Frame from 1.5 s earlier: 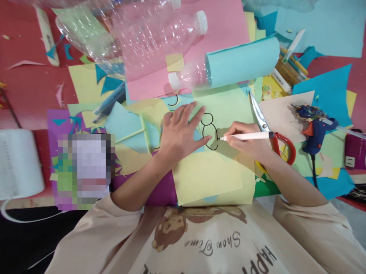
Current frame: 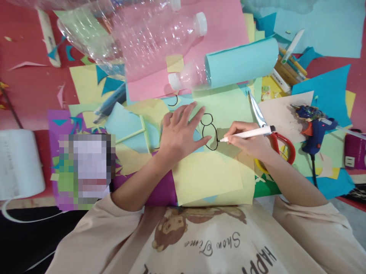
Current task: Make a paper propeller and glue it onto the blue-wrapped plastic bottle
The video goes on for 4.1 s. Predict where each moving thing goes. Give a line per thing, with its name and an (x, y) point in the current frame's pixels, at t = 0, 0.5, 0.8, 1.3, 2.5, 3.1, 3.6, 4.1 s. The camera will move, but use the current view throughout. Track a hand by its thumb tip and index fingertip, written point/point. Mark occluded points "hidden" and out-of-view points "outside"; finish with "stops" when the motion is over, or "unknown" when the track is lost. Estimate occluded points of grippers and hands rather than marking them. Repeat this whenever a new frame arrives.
white marker pen: (248, 134) (257, 125) (245, 132) (241, 139) (237, 139) (236, 137) (234, 135) (235, 133)
light green paper strip with propeller drawing: (208, 122) (215, 141) (217, 150) stops
left hand: (208, 136)/(204, 110) (213, 149)/(216, 135) (207, 163)/(217, 153) stops
right hand: (227, 138)/(229, 143) (234, 122)/(233, 128) (225, 131)/(222, 131) (223, 138)/(233, 145) (220, 139)/(225, 144) (219, 137)/(220, 139) (219, 136)/(218, 135) (219, 134)/(220, 132)

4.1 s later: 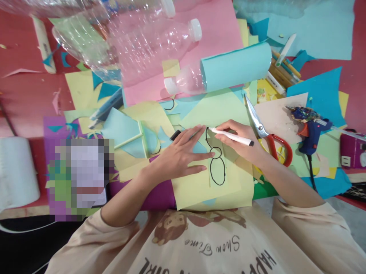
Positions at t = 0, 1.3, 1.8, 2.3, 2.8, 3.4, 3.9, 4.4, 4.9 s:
white marker pen: (232, 136) (232, 134) (236, 132) (240, 132) (243, 133) (246, 139) (240, 144) (241, 132) (240, 131)
right hand: (216, 137)/(217, 135) (218, 134)/(218, 133) (221, 129)/(223, 130) (225, 127)/(227, 131) (228, 126)/(233, 133) (222, 137)/(229, 141) (219, 143)/(227, 148) (221, 127)/(224, 130) (219, 126)/(222, 128)

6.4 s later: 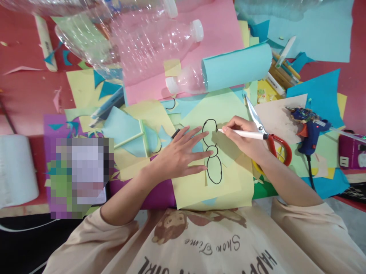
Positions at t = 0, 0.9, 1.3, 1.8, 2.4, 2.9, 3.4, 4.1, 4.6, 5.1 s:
white marker pen: (243, 133) (241, 138) (244, 136) (251, 131) (235, 118) (237, 123) (236, 127) (228, 132) (212, 134) (148, 80)
black marker cap: (176, 133) (176, 133) (176, 133) (176, 133) (178, 131) (197, 128) (203, 128) (202, 133) (186, 125) (129, 96)
left hand: (205, 166)/(213, 154) (205, 167)/(212, 154) (205, 166)/(213, 154) (205, 163)/(212, 151) (178, 132)/(175, 133) (194, 129)/(195, 127) (201, 128)/(201, 126) (203, 133)/(202, 130) (188, 122)/(193, 124) (131, 100)/(124, 76)
right hand: (222, 129)/(228, 136) (220, 141)/(229, 146) (221, 135)/(230, 141) (230, 123)/(232, 127) (244, 114)/(235, 114) (238, 122)/(237, 122) (236, 127)/(234, 126) (227, 133)/(223, 129) (215, 152)/(211, 128) (214, 139)/(213, 118)

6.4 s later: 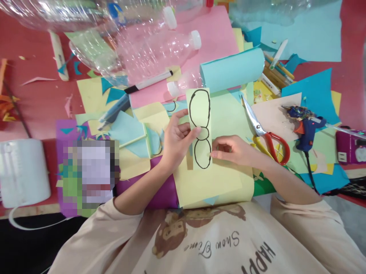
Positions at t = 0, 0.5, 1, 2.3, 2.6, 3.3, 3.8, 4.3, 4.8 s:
light green paper strip with propeller drawing: (200, 129) (202, 141) (173, 130) (161, 132) (159, 134) (162, 139) (162, 136) (162, 128) (171, 118)
scissors with red and yellow handles: (264, 135) (264, 135) (262, 136) hidden (247, 160) (234, 168) (237, 168) (239, 166) (241, 167)
left hand: (202, 127)/(191, 113) (223, 154)/(216, 165) (204, 132)/(206, 141) (200, 131)/(203, 143) (200, 133)/(202, 146) (202, 137)/(204, 152) (202, 137)/(205, 152) (201, 136)/(204, 147) (199, 135)/(204, 145)
right hand: (210, 157)/(215, 158) (226, 147)/(236, 152) (264, 147)/(266, 132) unknown

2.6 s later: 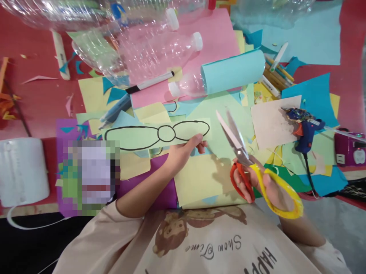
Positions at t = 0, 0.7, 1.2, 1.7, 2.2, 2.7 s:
light green paper strip with propeller drawing: (160, 135) (163, 139) (162, 136) (162, 128) (172, 118) (177, 119)
scissors with red and yellow handles: (247, 161) (234, 169) (237, 169) (239, 167) (241, 168) (242, 169)
right hand: (258, 174)/(232, 173) (243, 180)/(222, 169) (245, 181)/(224, 167) (242, 180)/(230, 174) (249, 182)/(236, 176) (249, 182)/(235, 174)

